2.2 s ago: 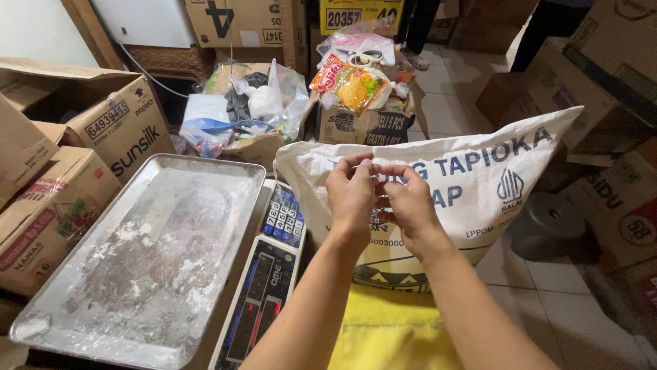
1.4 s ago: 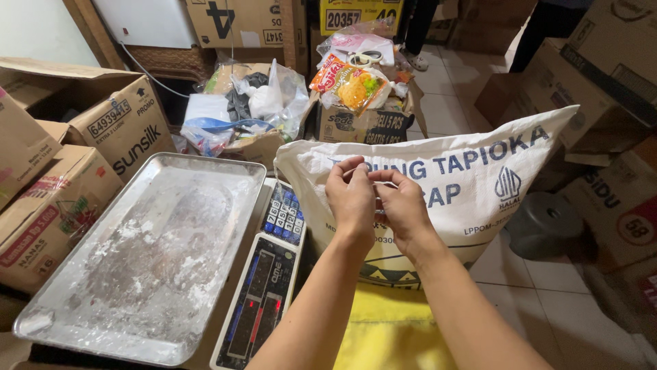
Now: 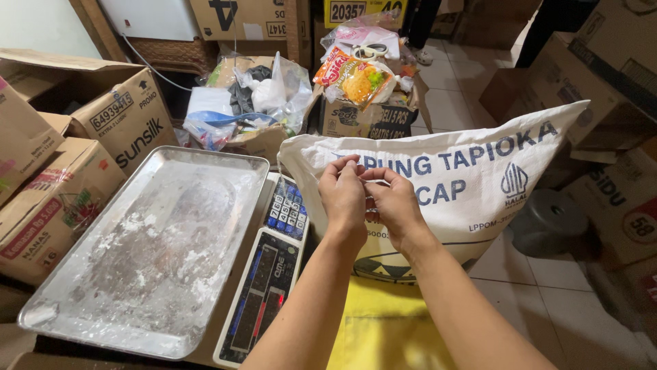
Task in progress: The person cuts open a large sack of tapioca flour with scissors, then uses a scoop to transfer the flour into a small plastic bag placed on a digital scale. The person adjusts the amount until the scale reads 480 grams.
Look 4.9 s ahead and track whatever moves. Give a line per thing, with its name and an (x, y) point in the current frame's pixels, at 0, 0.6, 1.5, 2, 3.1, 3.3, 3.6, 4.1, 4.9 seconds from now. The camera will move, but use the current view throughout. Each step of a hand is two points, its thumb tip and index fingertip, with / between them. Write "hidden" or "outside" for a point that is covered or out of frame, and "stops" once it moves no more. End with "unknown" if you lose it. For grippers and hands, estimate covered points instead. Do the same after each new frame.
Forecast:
left hand: (350, 165)/(357, 159) (348, 166)/(355, 160) (346, 166)/(352, 160) (342, 168)/(348, 160) (336, 170)/(342, 164) stops
right hand: (363, 181)/(361, 180) (362, 183)/(361, 182) (359, 184)/(357, 184) (355, 186)/(354, 184) (348, 186)/(345, 186) stops

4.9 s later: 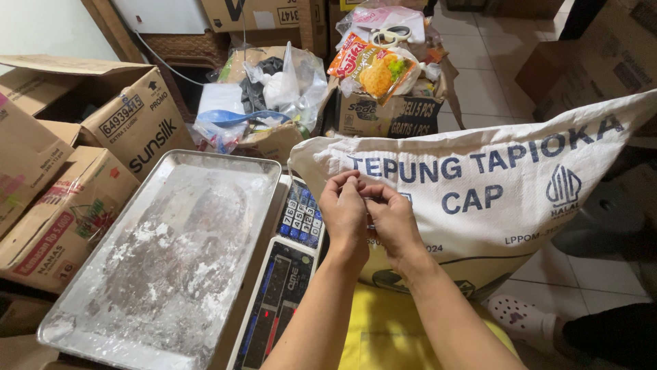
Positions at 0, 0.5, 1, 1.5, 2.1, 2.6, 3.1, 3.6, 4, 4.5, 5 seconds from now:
left hand: (351, 180)/(357, 173) (351, 177)/(357, 172) (327, 173)/(331, 167) (316, 146)/(319, 137) (363, 70)/(358, 44) (382, 103)/(386, 90) (372, 137)/(368, 130) (355, 119)/(379, 155) (361, 126)/(370, 147) (350, 128)/(343, 121) (355, 118)/(351, 110)
right hand: (363, 198)/(359, 198) (360, 196)/(358, 198) (336, 189)/(331, 186) (373, 152)/(371, 143) (451, 134)/(450, 125) (423, 148)/(423, 140) (407, 159)/(411, 137) (409, 148)/(406, 154) (420, 141)/(416, 145) (424, 113)/(423, 107) (416, 64)/(419, 59)

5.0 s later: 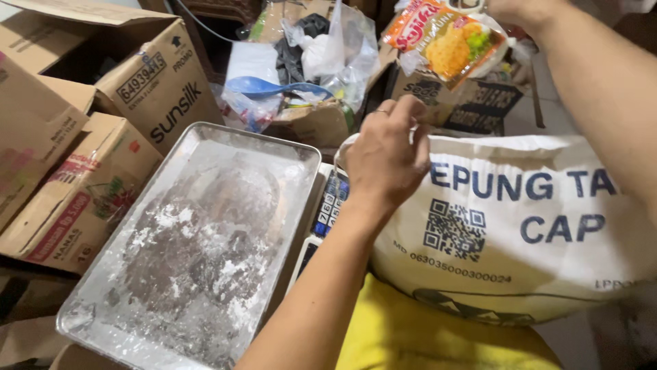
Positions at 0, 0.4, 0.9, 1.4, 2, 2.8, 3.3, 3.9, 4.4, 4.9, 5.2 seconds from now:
large white tapioca flour sack: (518, 226) (518, 226) (512, 230) (515, 235) (538, 255) (530, 263) (532, 277) (527, 284) stops
cream-handled scissors: (467, 4) hidden hidden hidden (461, 96) (424, 233) (369, 256) (358, 304) (356, 281) (347, 255) (345, 255)
left hand: (424, 125)/(420, 113) (425, 118)/(427, 97) (429, 131)/(412, 143) (430, 138)/(416, 147) (401, 159)/(397, 142) (323, 175)/(322, 178) (322, 183)/(318, 184) (316, 181)/(311, 182) stops
right hand: (492, 47)/(497, 41) (488, 55)/(491, 49) (488, 49)/(488, 42) (468, 54)/(467, 45) (457, 124)/(447, 118) (450, 246)/(459, 223) (380, 241)/(378, 270) (375, 273)/(367, 318) (370, 261)/(363, 300) (358, 233)/(351, 274) (361, 238)/(350, 276)

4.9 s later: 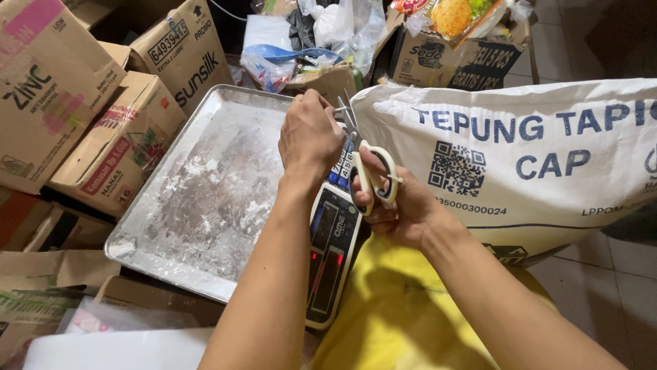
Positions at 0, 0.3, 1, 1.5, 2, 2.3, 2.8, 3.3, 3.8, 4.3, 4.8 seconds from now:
large white tapioca flour sack: (509, 172) (509, 172) (503, 166) (506, 163) (502, 154) (498, 153) (494, 155) (499, 151) (496, 152) (502, 154) (512, 159)
cream-handled scissors: (359, 146) (358, 146) (402, 109) (412, 59) (424, 55) (394, 60) (417, 33) (388, 51) (405, 51) (399, 53) (463, 61)
left hand: (330, 108)/(324, 110) (332, 110)/(324, 113) (327, 129)/(331, 129) (361, 92)/(355, 93) (352, 87)/(355, 93) (350, 84)/(354, 91) (347, 80)/(350, 89) (350, 81)/(354, 86) (352, 81)/(354, 89) (353, 81)/(357, 89) (391, 67)/(392, 55)
right hand: (367, 148)/(361, 184) (370, 152)/(359, 187) (384, 144)/(383, 156) (369, 103)/(384, 95) (372, 95)/(392, 80) (354, 99)/(377, 77) (376, 72)/(394, 57) (358, 87)/(375, 75) (372, 79)/(389, 67) (375, 80)/(385, 71) (429, 93)/(431, 94)

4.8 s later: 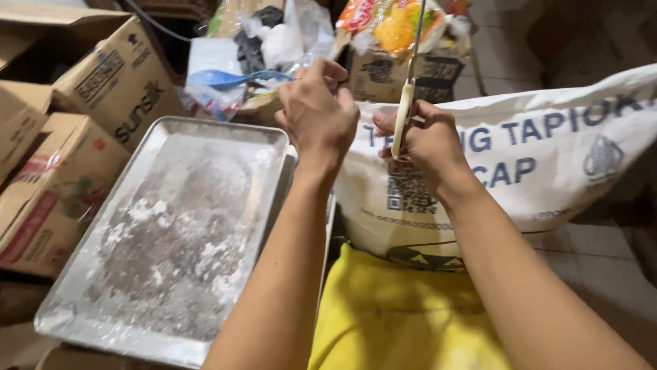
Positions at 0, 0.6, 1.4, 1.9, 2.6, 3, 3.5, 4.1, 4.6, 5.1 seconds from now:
large white tapioca flour sack: (470, 179) (458, 181) (462, 186) (453, 181) (453, 180) (457, 176) (443, 177) stops
cream-handled scissors: (410, 84) (554, 119) outside outside outside outside outside outside outside outside
left hand: (340, 95)/(339, 83) (521, 97)/(532, 72) outside (628, 185)/(636, 182) outside outside outside outside/(650, 165) outside outside
right hand: (381, 119)/(383, 119) (526, 160)/(529, 141) (649, 224)/outside outside outside outside outside outside outside outside

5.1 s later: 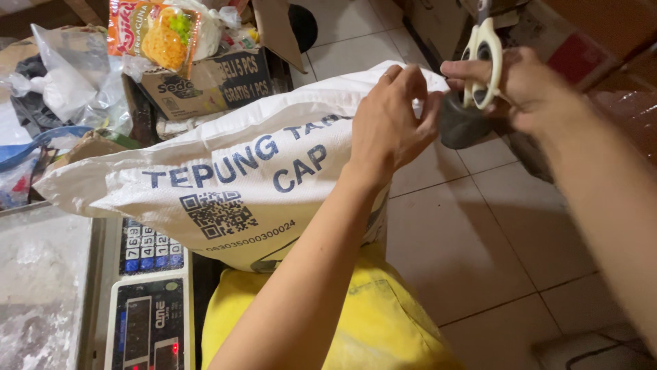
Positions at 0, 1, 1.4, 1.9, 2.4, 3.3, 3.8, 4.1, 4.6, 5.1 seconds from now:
cream-handled scissors: (483, 27) (503, 58) (496, 85) (502, 74) (496, 64) (497, 38) (506, 43) (509, 46) (512, 42) (485, 49)
left hand: (433, 98)/(420, 104) (441, 92)/(421, 82) (422, 87)/(406, 98) (419, 96)/(405, 94) (426, 87)/(413, 89) (438, 90)/(417, 87) (408, 87)/(393, 89) (410, 73)/(409, 69) (413, 78)/(404, 78) (425, 79)/(404, 91)
right hand: (456, 73)/(466, 71) (456, 91)/(461, 96) (447, 107)/(449, 111) (447, 103)/(448, 103) (447, 97)/(451, 102) (448, 94)/(456, 84) (445, 92)/(452, 80) (449, 87)/(456, 80) (453, 88)/(461, 79) (437, 86)/(439, 87)

